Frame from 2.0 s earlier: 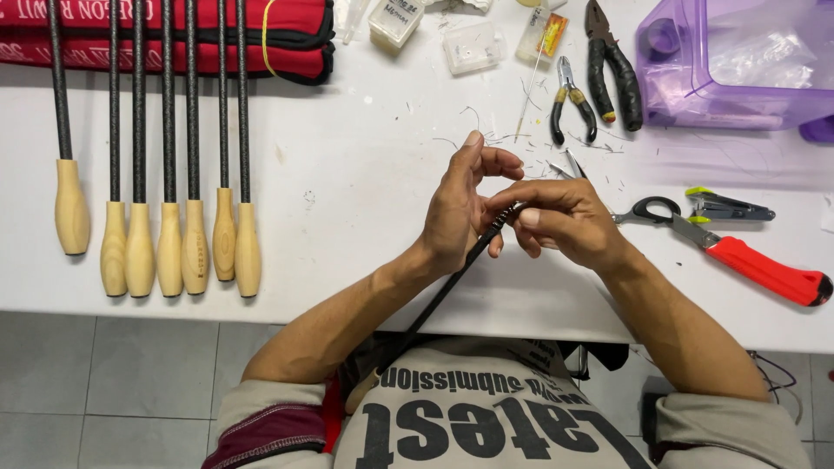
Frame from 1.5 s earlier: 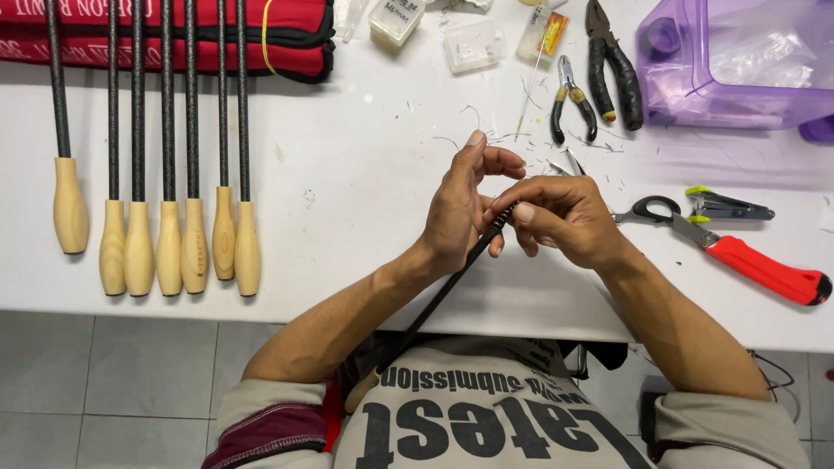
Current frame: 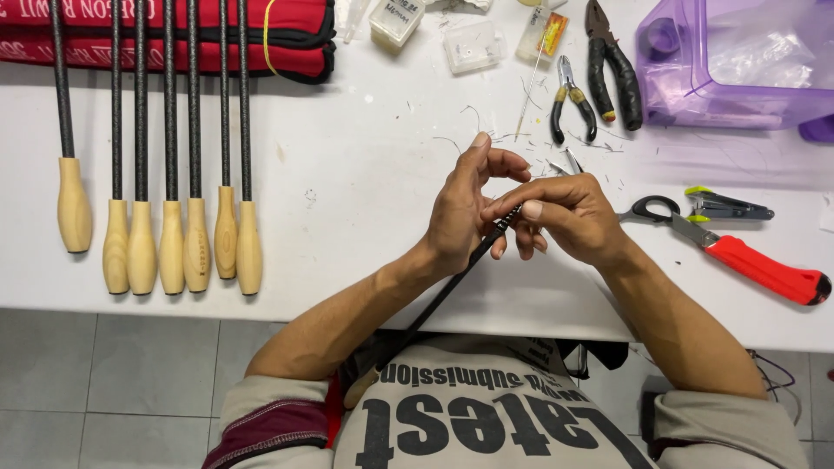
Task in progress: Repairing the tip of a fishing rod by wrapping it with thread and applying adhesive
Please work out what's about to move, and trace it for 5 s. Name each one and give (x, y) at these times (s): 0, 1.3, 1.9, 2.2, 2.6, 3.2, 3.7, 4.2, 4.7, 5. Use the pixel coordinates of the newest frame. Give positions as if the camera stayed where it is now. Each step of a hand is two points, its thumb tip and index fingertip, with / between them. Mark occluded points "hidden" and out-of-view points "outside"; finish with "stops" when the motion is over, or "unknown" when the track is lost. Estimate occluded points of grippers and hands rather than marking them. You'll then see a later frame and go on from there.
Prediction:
black fishing rod with pale wooden handle: (439, 298) (422, 289) (446, 163) (239, 110) outside (45, 90) (50, 86) (57, 67) stops
black fishing rod with pale wooden handle: (245, 134) (245, 134) (245, 134) (245, 134) (245, 134) (245, 134) (245, 134) (245, 134) (256, 124) (301, 150)
left hand: (481, 138)/(527, 164) (457, 126)/(483, 134) (388, 240)/(411, 231) (247, 189)/(259, 172) outside (47, 109)/(49, 103) (48, 105)/(48, 105) (117, 74)/(96, 68) (260, 96)/(245, 106) (314, 112)/(307, 103)
right hand: (526, 210)/(496, 212) (431, 259)/(430, 290) (491, 118)/(450, 148) (498, 199)/(463, 206) (536, 218)/(503, 228) (524, 218)/(495, 230) (527, 216)/(497, 229) (529, 217)/(500, 228) (533, 221)/(503, 228) (535, 221)/(508, 223)

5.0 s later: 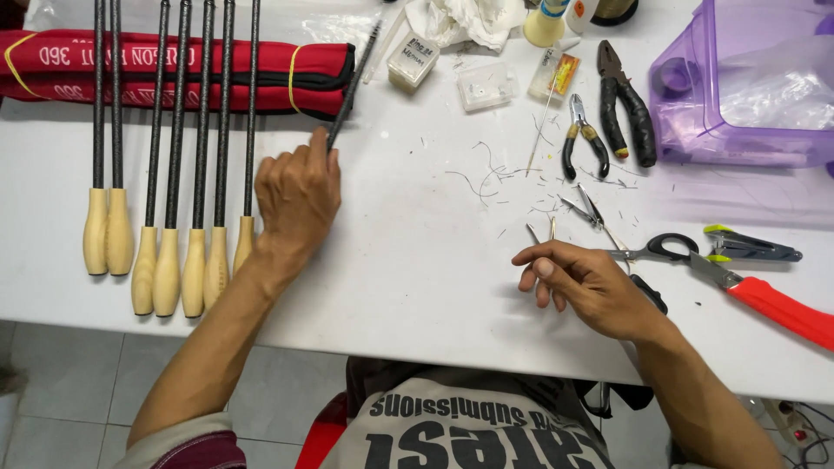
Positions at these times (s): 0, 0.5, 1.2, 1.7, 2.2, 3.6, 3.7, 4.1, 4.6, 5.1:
black fishing rod with pale wooden handle: (313, 190) (443, 272) (439, 318) (439, 309) (432, 306) (439, 309) (439, 310) (435, 309) stops
small metal nail clipper: (543, 237) (543, 237) (543, 237) (543, 236) (542, 235) (571, 212) (571, 213) (565, 205) (575, 190) (541, 250)
left hand: (328, 153)/(322, 144) (461, 268)/(461, 244) (522, 205)/(518, 191) (520, 186)/(531, 180) (506, 195)/(521, 184) (521, 217)/(538, 203) (521, 217)/(536, 203) (515, 211)/(530, 194) (512, 206)/(524, 190) (512, 205)/(522, 184)
right hand: (539, 262)/(513, 262) (580, 180)/(555, 178) (533, 175)/(519, 198) (530, 217)/(516, 216) (533, 234)/(545, 236) (565, 238)/(611, 218) (567, 236)/(610, 218) (563, 221)/(601, 206) (566, 200)/(606, 163) (530, 244)/(545, 243)

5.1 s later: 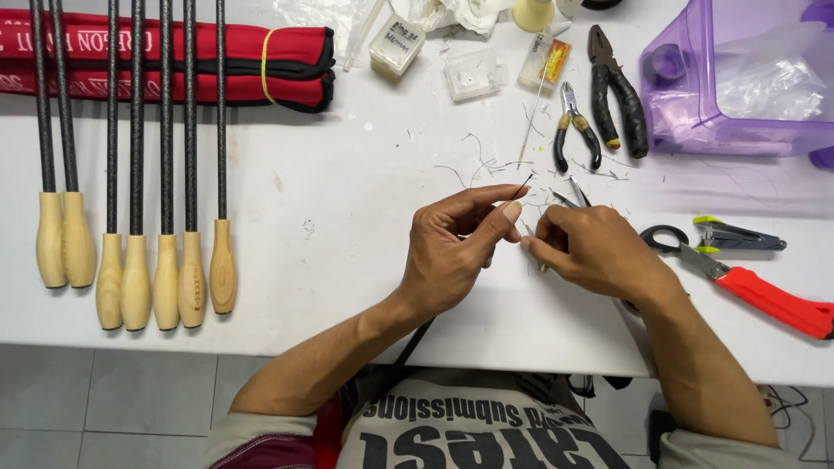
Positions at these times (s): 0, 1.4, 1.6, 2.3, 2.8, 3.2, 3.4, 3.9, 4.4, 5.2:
black fishing rod with pale wooden handle: (431, 318) (429, 344) (450, 326) (476, 314) stops
left hand: (515, 207)/(525, 185) (474, 188)/(513, 194) (517, 209)/(523, 202) (552, 266)/(570, 218) (554, 268)/(576, 220) (556, 270)/(583, 218) (556, 272)/(586, 221) (554, 276)/(581, 214) (546, 277)/(565, 212) (546, 276)/(544, 203)
right hand: (529, 243)/(543, 241) (489, 267)/(489, 255) (519, 236)/(523, 228) (593, 218)/(566, 201) (603, 221)/(576, 214) (593, 223)/(569, 211) (593, 230)/(573, 212) (616, 222)/(583, 212) (599, 237)/(581, 224) (578, 239)/(537, 220)

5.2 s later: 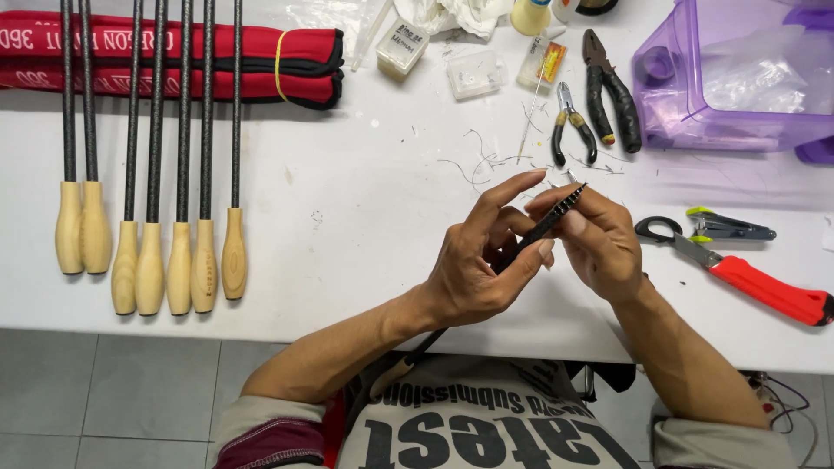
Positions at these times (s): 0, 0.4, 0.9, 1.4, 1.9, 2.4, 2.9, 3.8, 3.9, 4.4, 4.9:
black fishing rod with pale wooden handle: (477, 292) (481, 291) (472, 282) (476, 267) (502, 206) (49, 134) (41, 121) (52, 110) stops
thin black fishing rod with darker wooden handle: (236, 142) (236, 142) (236, 142) (236, 142) (236, 142) (236, 142) (236, 142) (236, 142) (236, 142) (244, 135) (255, 107)
left hand: (543, 245)/(540, 174) (546, 245)/(546, 177) (534, 227)/(525, 160) (520, 222)/(499, 159) (441, 275)/(453, 251) (66, 172)/(48, 145) (44, 167)/(33, 150) (36, 163)/(32, 152) (26, 156)/(12, 142) (261, 115)/(238, 111) (239, 117)/(249, 61)
right hand: (573, 215)/(534, 200) (589, 204)/(557, 200) (522, 246)/(501, 237) (467, 289)/(451, 314) (523, 197)/(480, 211) (562, 230)/(516, 242) (562, 226)/(517, 244) (544, 203)/(506, 231) (542, 202)/(504, 230) (549, 223)/(511, 239) (569, 250)/(526, 253)

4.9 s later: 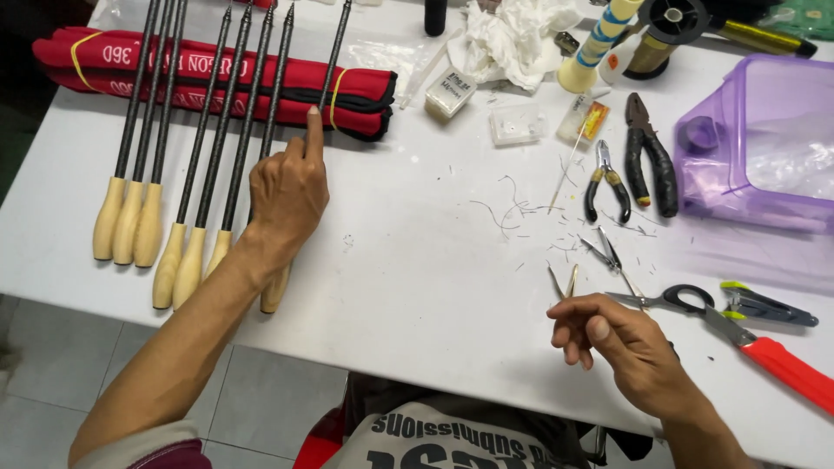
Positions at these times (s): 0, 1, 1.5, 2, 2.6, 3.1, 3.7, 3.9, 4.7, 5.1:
thin black fishing rod with darker wooden handle: (310, 150) (468, 335) (457, 326) (454, 331) (467, 343) (468, 343) (469, 343) (468, 341) (465, 345) (462, 348)
small metal nail clipper: (564, 285) hidden hidden (567, 282) (607, 253) (606, 262) (607, 259) (612, 241) (567, 286) (567, 286)
left hand: (295, 157)/(311, 112) (551, 236)/(533, 213) (530, 201)/(537, 210) (527, 219)/(543, 209) (548, 257)/(568, 254) (552, 261)/(573, 257) (550, 258)/(571, 253) (549, 254)/(567, 247) (543, 253)/(569, 244) (539, 249)/(563, 240)
right hand: (594, 320)/(550, 315) (513, 258)/(491, 282) (530, 287)/(524, 290) (562, 281)/(569, 286) (609, 278)/(649, 246) (606, 291)/(650, 269) (609, 279)/(648, 261) (600, 251)/(626, 225) (496, 342)/(514, 346) (461, 348)/(458, 375)

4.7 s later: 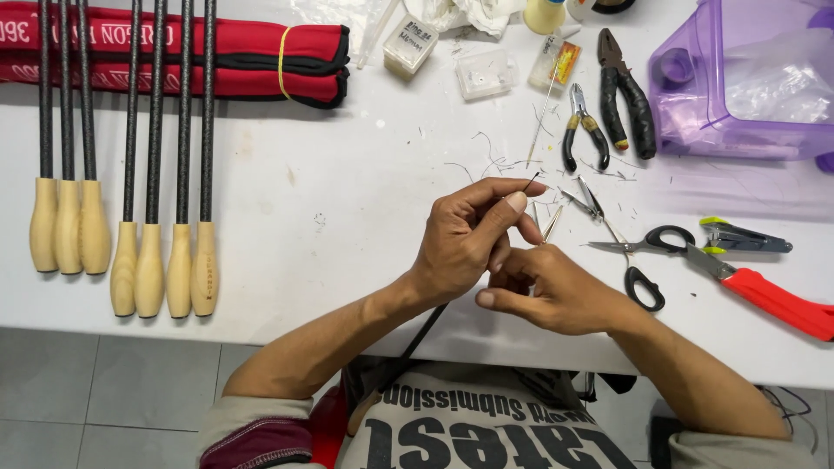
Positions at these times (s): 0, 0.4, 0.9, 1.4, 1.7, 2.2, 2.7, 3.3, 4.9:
thin black fishing rod with darker wooden handle: (443, 305) (440, 309) (470, 290) (474, 288) (478, 294) (480, 299) stops
left hand: (518, 200)/(545, 188) (513, 196)/(539, 184) (532, 219)/(540, 201) (522, 213)/(553, 217) (533, 215)/(568, 224) (533, 224)/(562, 242) (531, 224)/(566, 238) (535, 232)/(564, 245) (532, 227)/(554, 241)
right hand: (475, 298)/(494, 300) (439, 308)/(439, 335) (491, 272)/(483, 294) (570, 188)/(545, 174) (578, 199)/(558, 186) (591, 198)/(556, 188) (597, 199)/(568, 193) (593, 203)/(569, 198) (602, 188)/(570, 190)

